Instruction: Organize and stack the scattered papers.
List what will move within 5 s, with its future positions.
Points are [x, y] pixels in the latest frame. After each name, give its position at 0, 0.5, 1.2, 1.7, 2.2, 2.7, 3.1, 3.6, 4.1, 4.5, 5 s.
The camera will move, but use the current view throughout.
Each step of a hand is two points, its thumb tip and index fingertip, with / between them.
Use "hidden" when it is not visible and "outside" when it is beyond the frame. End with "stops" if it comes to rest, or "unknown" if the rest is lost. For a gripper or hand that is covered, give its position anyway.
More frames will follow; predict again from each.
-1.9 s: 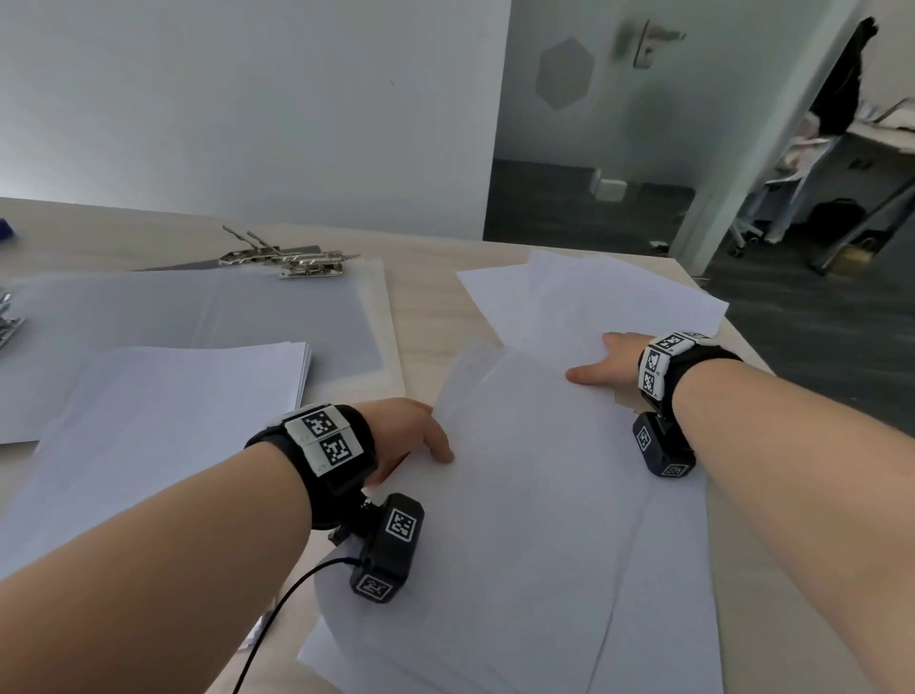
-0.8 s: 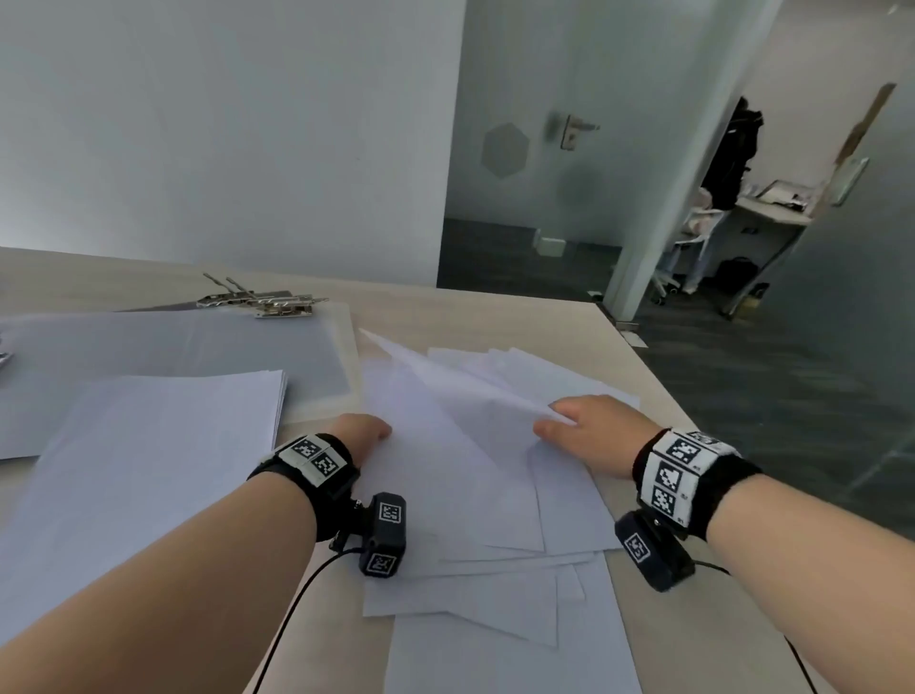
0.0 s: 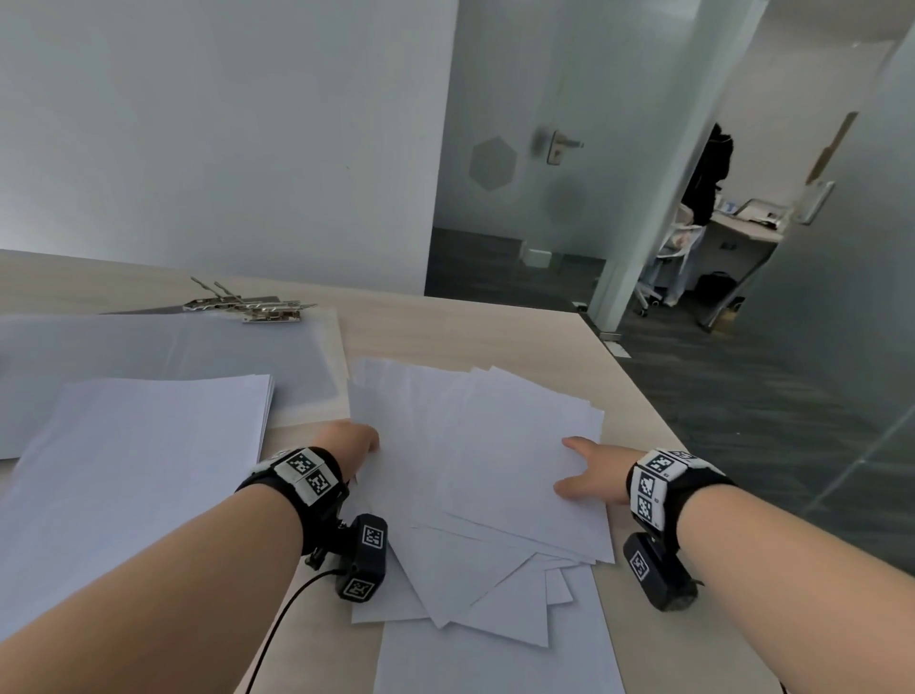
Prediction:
bunch of loose white sheets: [465, 479] [446, 470] [453, 418] [454, 474] [455, 478] [464, 474] [452, 469] [492, 354] [505, 342] [500, 351] [499, 358]
few fanned white sheets: [508, 458] [449, 449] hidden hidden hidden hidden hidden hidden hidden hidden hidden
left hand: [381, 443]/[368, 444] [385, 455]/[382, 448] [383, 441]/[374, 419] [386, 459]/[370, 460] [389, 448]/[366, 465] [390, 413]/[360, 461] [383, 451]/[384, 436] [425, 364]/[410, 344] [438, 356]/[428, 326] [430, 333]/[420, 303] [436, 355]/[423, 321]
right hand: [553, 486]/[566, 436] [487, 459]/[497, 411] [568, 462]/[564, 470] [561, 488]/[555, 487] [550, 482]/[554, 498] [581, 496]/[556, 490] [553, 488]/[549, 494] [556, 408]/[551, 388] [567, 374]/[568, 345] [565, 365]/[562, 344] [563, 378]/[558, 365]

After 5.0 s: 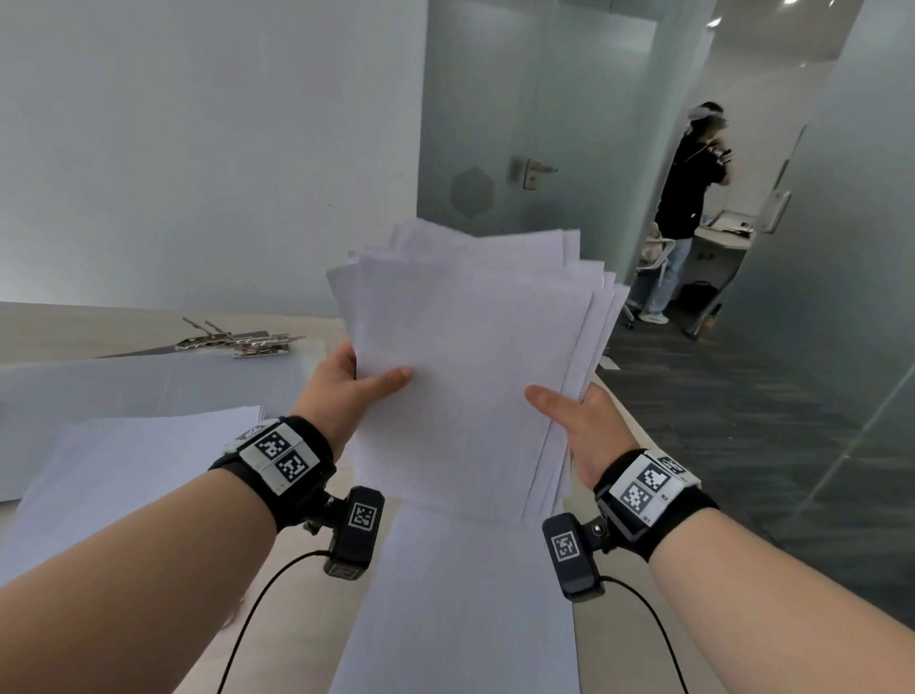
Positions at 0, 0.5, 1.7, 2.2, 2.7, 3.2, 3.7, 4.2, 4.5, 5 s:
bunch of loose white sheets: [469, 375] [479, 396] [485, 404] [515, 400] [587, 401] [557, 434] [469, 483] [390, 424] [259, 483] [157, 522]
single white sheet: [465, 608] [465, 608] [465, 608] [465, 608] [466, 585] [435, 550] [454, 640] hidden hidden hidden
left hand: [410, 376]/[398, 346] [420, 391]/[403, 347] [436, 427]/[421, 374] [436, 455]/[399, 412] [431, 557]/[417, 490] [379, 486]/[368, 426] [426, 439]/[415, 438] [336, 405]/[327, 373] [192, 441]/[187, 436] [27, 527]/[60, 480]
right hand: [527, 390]/[525, 379] [516, 417]/[525, 412] [513, 455]/[511, 440] [543, 427]/[550, 435] [597, 424]/[599, 436] [582, 455]/[577, 451] [508, 493]/[504, 484] [443, 446]/[447, 423] [326, 478]/[316, 462] [229, 503]/[233, 513]

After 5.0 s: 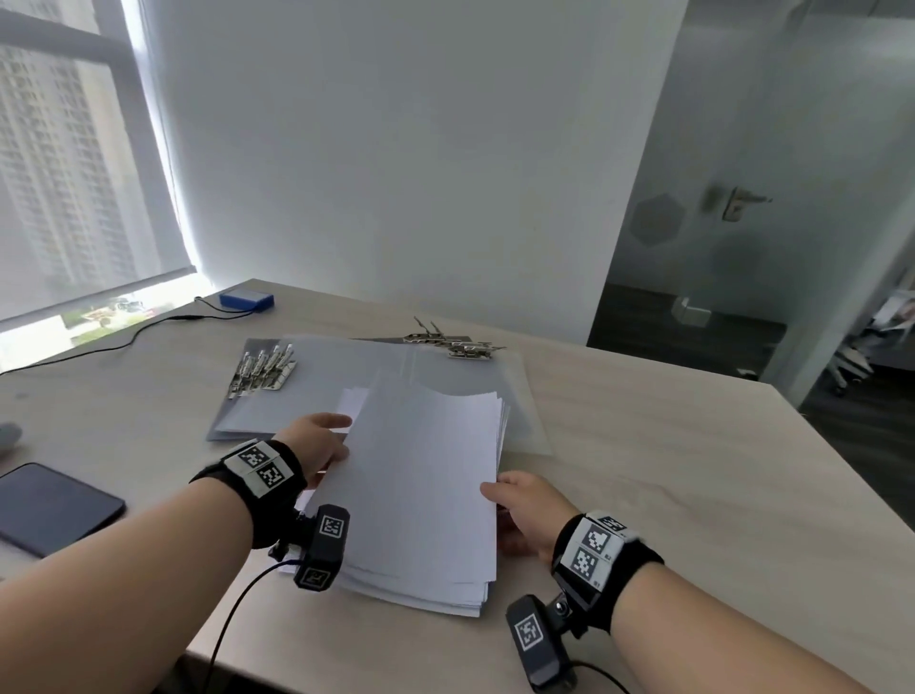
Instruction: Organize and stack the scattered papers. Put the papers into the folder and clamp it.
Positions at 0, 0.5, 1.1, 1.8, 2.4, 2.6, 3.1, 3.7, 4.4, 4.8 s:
thick stack of white paper: [400, 508] [413, 500] [610, 537] [742, 576] [692, 493] stops
thin sheaf of white paper: hidden hidden hidden hidden hidden [777, 581] [783, 577] outside [881, 505] [861, 476]
left hand: [337, 461]/[355, 431] [362, 456]/[341, 442] [581, 510]/[557, 468] [705, 545]/[675, 506] [732, 557]/[681, 502] [732, 559]/[682, 502] [730, 555]/[686, 505] [777, 429]/[803, 430] [769, 487]/[792, 489] [751, 476]/[773, 476]
right hand: [477, 485]/[474, 495] [488, 480]/[486, 474] [711, 541]/[701, 538] [899, 617]/[896, 616] [902, 630]/[896, 624] [904, 635]/[899, 626] [903, 631]/[890, 624] outside outside outside/[902, 570]

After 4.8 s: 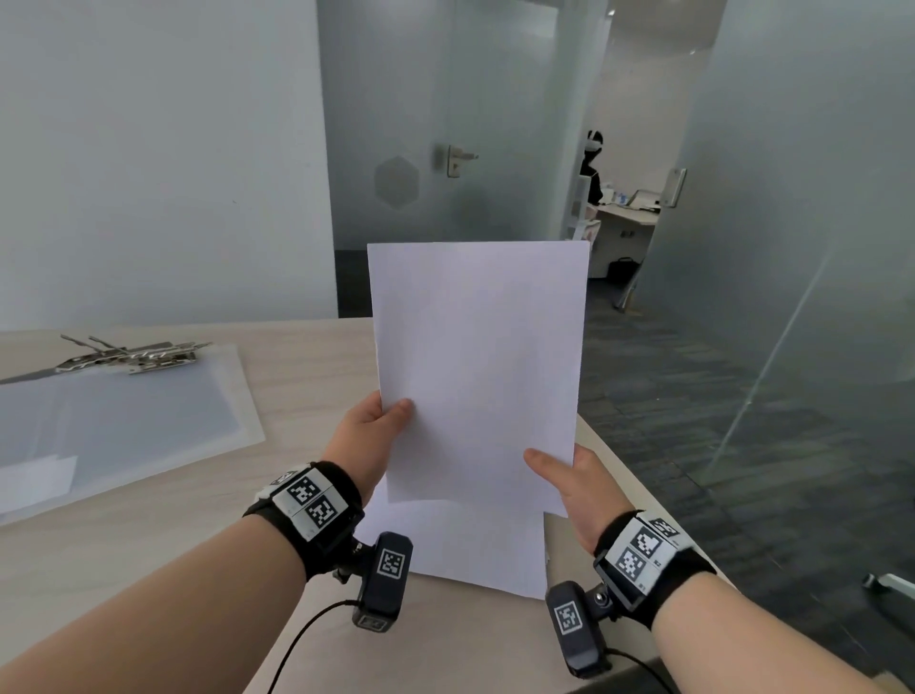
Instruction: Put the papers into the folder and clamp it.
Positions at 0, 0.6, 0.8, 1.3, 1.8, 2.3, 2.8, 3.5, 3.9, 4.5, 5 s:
thin sheaf of white paper: [479, 375] [372, 380] [331, 374] [250, 386] [144, 484] [98, 535] [100, 555] [110, 548] stops
translucent folder with metal clamps: [114, 422] [114, 422] outside [62, 522] [131, 499] [124, 475] [121, 469] [136, 467] [120, 468] [135, 470] [139, 470]
left hand: [405, 404]/[422, 398] [137, 461]/[120, 450] [89, 502]/[72, 477] [26, 575]/[38, 537] outside outside outside outside outside outside outside
right hand: [526, 451]/[516, 438] [403, 430]/[393, 434] [359, 427]/[348, 430] [267, 437]/[255, 439] [165, 501]/[160, 510] [112, 538]/[103, 545] [118, 514]/[114, 518] [156, 509]/[129, 504] stops

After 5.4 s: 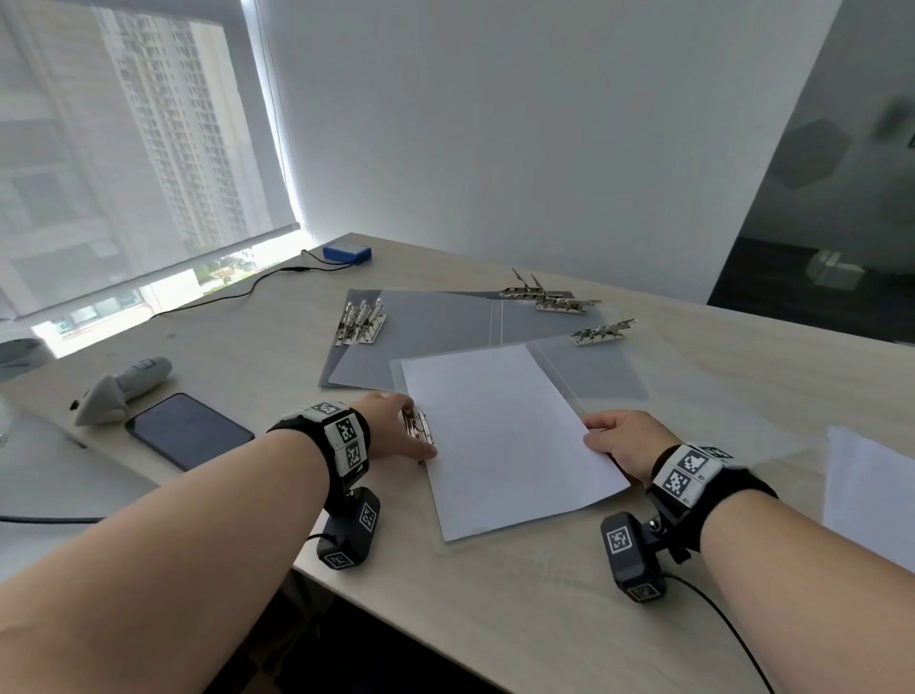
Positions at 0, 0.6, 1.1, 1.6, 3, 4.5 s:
thin sheaf of white paper: [503, 436] [420, 406] stops
thin sheaf of white paper: hidden hidden hidden outside outside [675, 507]
translucent folder with metal clamps: [586, 403] [547, 453] stops
left hand: [433, 449]/[407, 405] [583, 409]/[577, 399] outside/[889, 524] outside outside [565, 439]/[564, 435]
right hand: [585, 446]/[571, 435] [763, 447]/[745, 455] outside outside outside [742, 507]/[726, 513]

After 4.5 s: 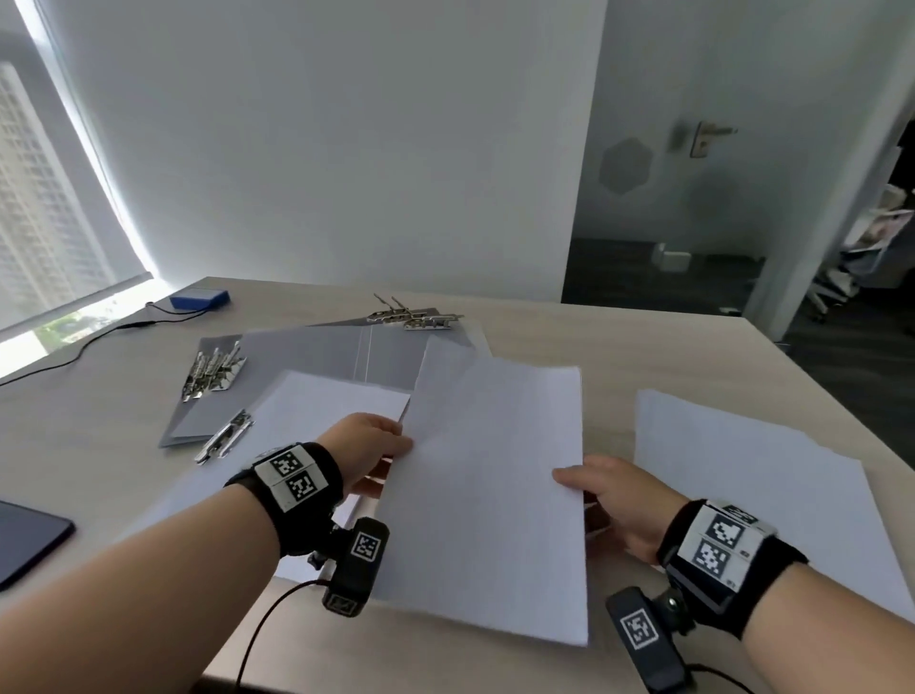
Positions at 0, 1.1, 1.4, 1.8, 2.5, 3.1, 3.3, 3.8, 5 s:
thin sheaf of white paper: [272, 436] [272, 436] [272, 436] [272, 436] [272, 436] [272, 436] [272, 436] [272, 436] [498, 301]
thin sheaf of white paper: [489, 489] [479, 510] [482, 505] [482, 505] [482, 505] [482, 505] [482, 505] [482, 505] [648, 408]
translucent folder with metal clamps: [365, 458] [365, 458] [365, 458] [365, 458] [365, 458] [365, 458] [365, 458] [384, 479] [577, 388]
left hand: [409, 450]/[411, 447] [419, 443]/[413, 452] [458, 478]/[456, 430] [467, 508]/[475, 458] [469, 500]/[476, 448] [475, 519]/[473, 451] [476, 519]/[473, 452] [474, 513]/[466, 442] [514, 409]/[529, 374]
right hand: [555, 476]/[547, 483] [570, 481]/[568, 469] [566, 434]/[564, 436] [545, 404]/[555, 386] [491, 415]/[468, 404] [551, 417]/[539, 408] [573, 439]/[560, 437] [570, 488]/[549, 495] [724, 451]/[707, 405]

